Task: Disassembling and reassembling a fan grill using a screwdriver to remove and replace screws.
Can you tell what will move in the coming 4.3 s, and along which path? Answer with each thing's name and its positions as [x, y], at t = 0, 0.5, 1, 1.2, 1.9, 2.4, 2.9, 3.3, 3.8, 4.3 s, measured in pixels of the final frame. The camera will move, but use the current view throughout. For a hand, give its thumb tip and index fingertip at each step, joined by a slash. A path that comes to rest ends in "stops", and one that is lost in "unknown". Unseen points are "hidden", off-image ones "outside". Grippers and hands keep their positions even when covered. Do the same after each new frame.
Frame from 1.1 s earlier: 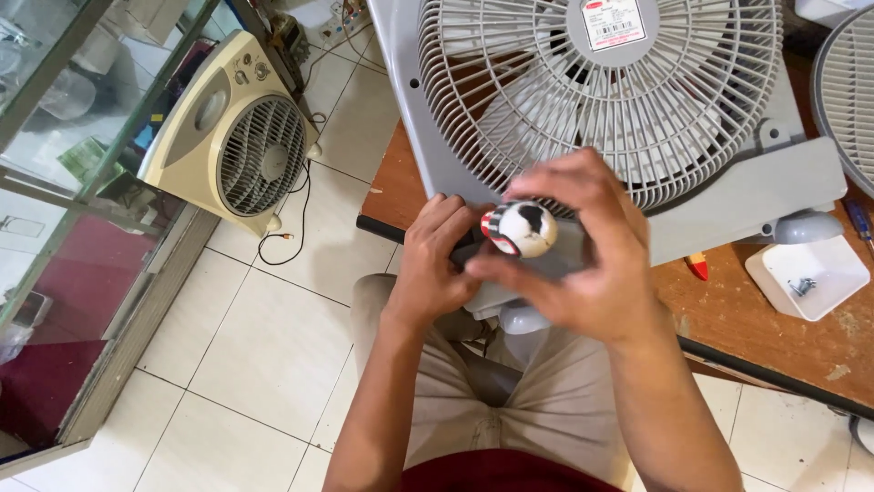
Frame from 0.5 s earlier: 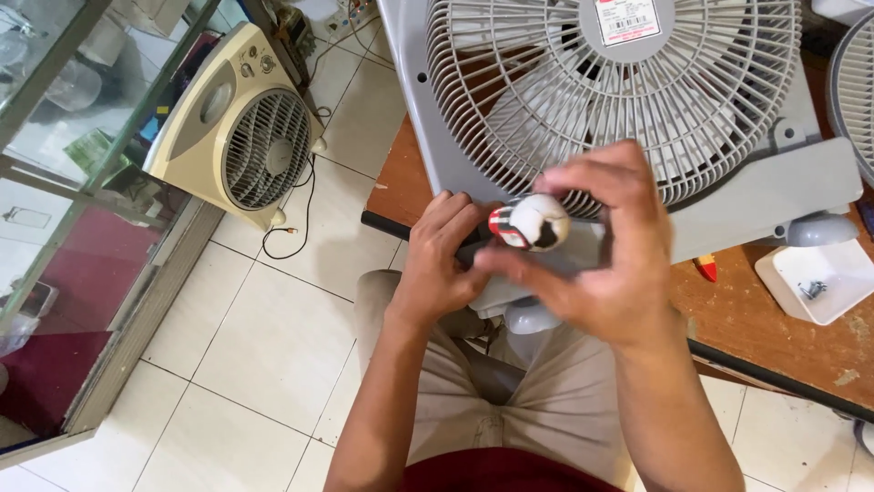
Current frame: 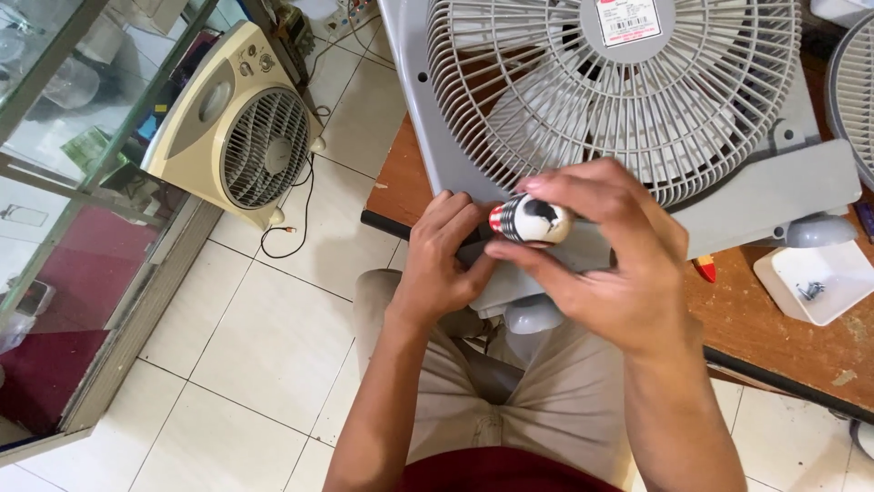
left hand: [501, 234]/[501, 217] [490, 236]/[489, 233] [491, 240]/[501, 216] [495, 236]/[497, 222] [496, 248]/[496, 227] [498, 247]/[499, 225] [487, 250]/[495, 228] [499, 245]/[502, 217] [488, 250]/[491, 230] [498, 245]/[499, 223]
right hand: [489, 256]/[537, 184] [514, 261]/[516, 197] [484, 255]/[547, 175] [503, 251]/[526, 187] [480, 296]/[522, 193] [505, 261]/[505, 208] [477, 283]/[527, 169] [501, 264]/[506, 203] [485, 292]/[511, 169] [490, 243]/[535, 188]

